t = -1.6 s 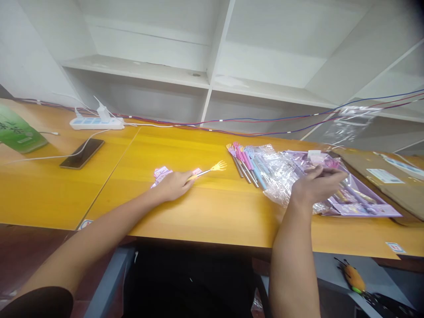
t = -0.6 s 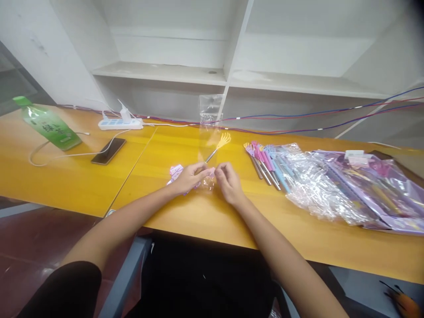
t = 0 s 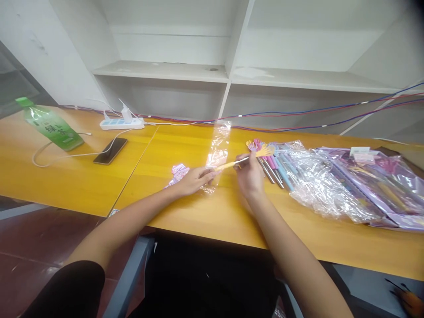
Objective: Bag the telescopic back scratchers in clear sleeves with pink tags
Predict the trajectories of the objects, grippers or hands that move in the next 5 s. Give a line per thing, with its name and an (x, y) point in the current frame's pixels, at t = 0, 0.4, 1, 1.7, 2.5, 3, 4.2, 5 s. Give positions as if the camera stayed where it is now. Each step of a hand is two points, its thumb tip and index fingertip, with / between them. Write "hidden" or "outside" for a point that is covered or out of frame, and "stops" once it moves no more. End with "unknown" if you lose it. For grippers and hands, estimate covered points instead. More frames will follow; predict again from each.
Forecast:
yellow telescopic back scratcher: (242, 160) (245, 165) (225, 172) (227, 172) (226, 172) (223, 171) (210, 167) (197, 160)
clear plastic sleeve: (217, 155) (202, 163) (189, 154) (192, 156) (195, 157) (196, 157) (182, 149) (180, 151)
left hand: (217, 174)/(210, 183) (211, 164)/(205, 166) (208, 162)/(199, 160) (203, 155)/(207, 163) (208, 159)/(212, 164) (212, 166)/(209, 165) (215, 171)/(211, 171) (194, 148)/(197, 154)
right hand: (255, 150)/(243, 163) (257, 151)/(242, 167) (221, 170)/(219, 176) (221, 169)/(219, 176) (220, 169)/(219, 177) (216, 172)/(217, 176) (215, 172)/(224, 172) (220, 178)/(213, 171)

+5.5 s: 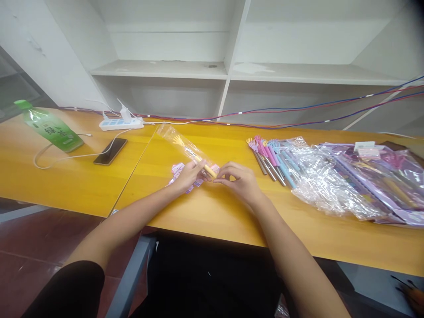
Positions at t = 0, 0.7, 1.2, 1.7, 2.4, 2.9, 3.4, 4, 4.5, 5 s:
yellow telescopic back scratcher: (194, 156) (195, 156) (194, 150) (196, 150) (199, 151) (197, 152) (200, 150) (211, 157) (208, 152) (207, 152)
clear plastic sleeve: (188, 150) (189, 150) (190, 146) (193, 144) (195, 145) (194, 147) (197, 144) (210, 153) (206, 145) (205, 145)
left hand: (207, 159)/(208, 171) (211, 162)/(209, 174) (211, 161)/(207, 172) (217, 172)/(215, 173) (217, 184)/(216, 175) (215, 181)/(214, 175) (217, 183)/(217, 174) (218, 190)/(222, 180) stops
right hand: (214, 180)/(217, 180) (216, 177)/(215, 175) (211, 186)/(212, 175) (215, 178)/(214, 178) (215, 176)/(216, 170) (215, 175)/(223, 183) (214, 176)/(221, 186) (224, 166)/(226, 177) (213, 181)/(217, 189) (214, 179)/(222, 190)

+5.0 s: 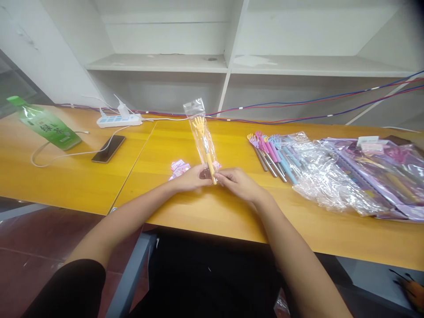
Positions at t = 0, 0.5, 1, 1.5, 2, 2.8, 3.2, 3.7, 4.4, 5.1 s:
yellow telescopic back scratcher: (206, 148) (224, 178) (215, 205) (216, 205) (216, 205) (205, 203) (199, 202) stops
clear plastic sleeve: (204, 141) (225, 172) (215, 201) (215, 201) (215, 202) (204, 198) (199, 196) stops
small pink tag: (216, 165) (216, 165) hidden hidden hidden (215, 166) (214, 166) (218, 172) (221, 177) (222, 168)
left hand: (218, 184)/(219, 176) (217, 202)/(219, 197) (207, 159)/(203, 150) (204, 158)/(200, 159) (209, 161)/(208, 153) unknown
right hand: (214, 176)/(222, 187) (225, 159)/(227, 157) (209, 187)/(203, 172) (209, 187)/(203, 175) (209, 187)/(203, 173) (221, 166)/(219, 169) (218, 171)/(212, 159) (216, 175)/(215, 169) (216, 180)/(224, 175) (221, 167)/(222, 168)

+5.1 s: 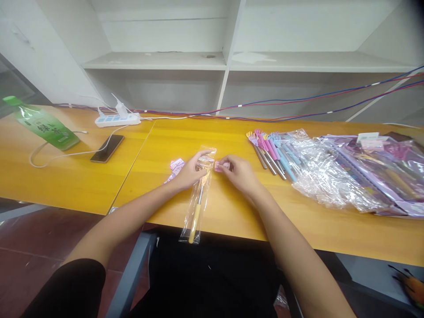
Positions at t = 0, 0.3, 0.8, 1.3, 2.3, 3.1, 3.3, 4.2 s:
yellow telescopic back scratcher: (199, 203) (199, 203) (201, 206) (201, 206) (201, 211) (201, 213) stops
clear plastic sleeve: (199, 198) (199, 198) (201, 201) (201, 201) (201, 205) (201, 208) stops
small pink tag: (221, 166) (226, 157) (222, 156) (223, 154) (220, 156) (214, 162) (213, 163) (210, 168)
right hand: (220, 166)/(221, 167) (231, 156)/(227, 156) (224, 156)/(229, 153) (223, 158)/(230, 155) (222, 160)/(225, 153) (219, 163)/(219, 160) (219, 163)/(217, 161) (219, 168)/(213, 163)

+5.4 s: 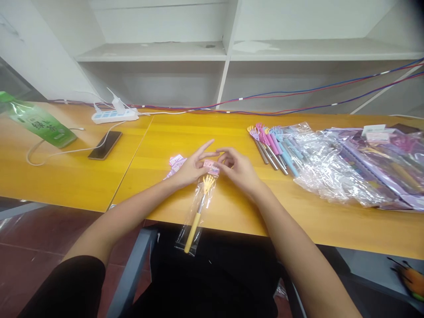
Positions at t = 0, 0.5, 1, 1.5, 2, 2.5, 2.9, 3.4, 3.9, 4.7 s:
yellow telescopic back scratcher: (199, 210) (204, 205) (206, 204) (205, 209) (206, 210) (208, 208) (209, 209) (211, 208) (212, 198) (272, 166)
clear plastic sleeve: (200, 206) (204, 201) (206, 201) (205, 204) (206, 204) (208, 204) (209, 205) (210, 203) (211, 194) (269, 161)
small pink tag: (211, 168) (214, 162) (212, 160) (212, 163) (212, 163) (212, 162) (213, 163) (213, 162) (209, 155) (252, 137)
left hand: (215, 171)/(215, 142) (215, 166)/(216, 153) (214, 163)/(215, 158) (214, 163)/(200, 164) (211, 165)/(200, 164) (209, 166)/(200, 164) (211, 166)/(202, 164) (209, 165)/(202, 164) (205, 157)/(208, 153) (203, 152)/(204, 138)
right hand: (214, 163)/(215, 154) (221, 159)/(217, 160) (220, 161)/(217, 163) (216, 165)/(224, 165) (216, 166)/(226, 166) (217, 167)/(226, 165) (215, 166)/(225, 165) (217, 167)/(224, 163) (224, 159)/(226, 158) (284, 191)/(288, 199)

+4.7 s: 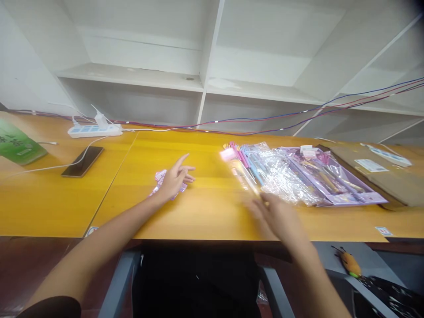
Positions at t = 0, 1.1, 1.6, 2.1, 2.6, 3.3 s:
yellow telescopic back scratcher: (245, 178) (314, 170) stops
clear plastic sleeve: (242, 175) (313, 168) stops
small pink tag: (229, 155) (307, 151) stops
left hand: (189, 168)/(189, 156) (182, 176)/(185, 175) (184, 178)/(187, 177) (185, 181)/(190, 183) stops
right hand: (256, 199)/(259, 206) (241, 152)/(237, 152) (238, 161)/(238, 161) (242, 165)/(244, 165) unknown

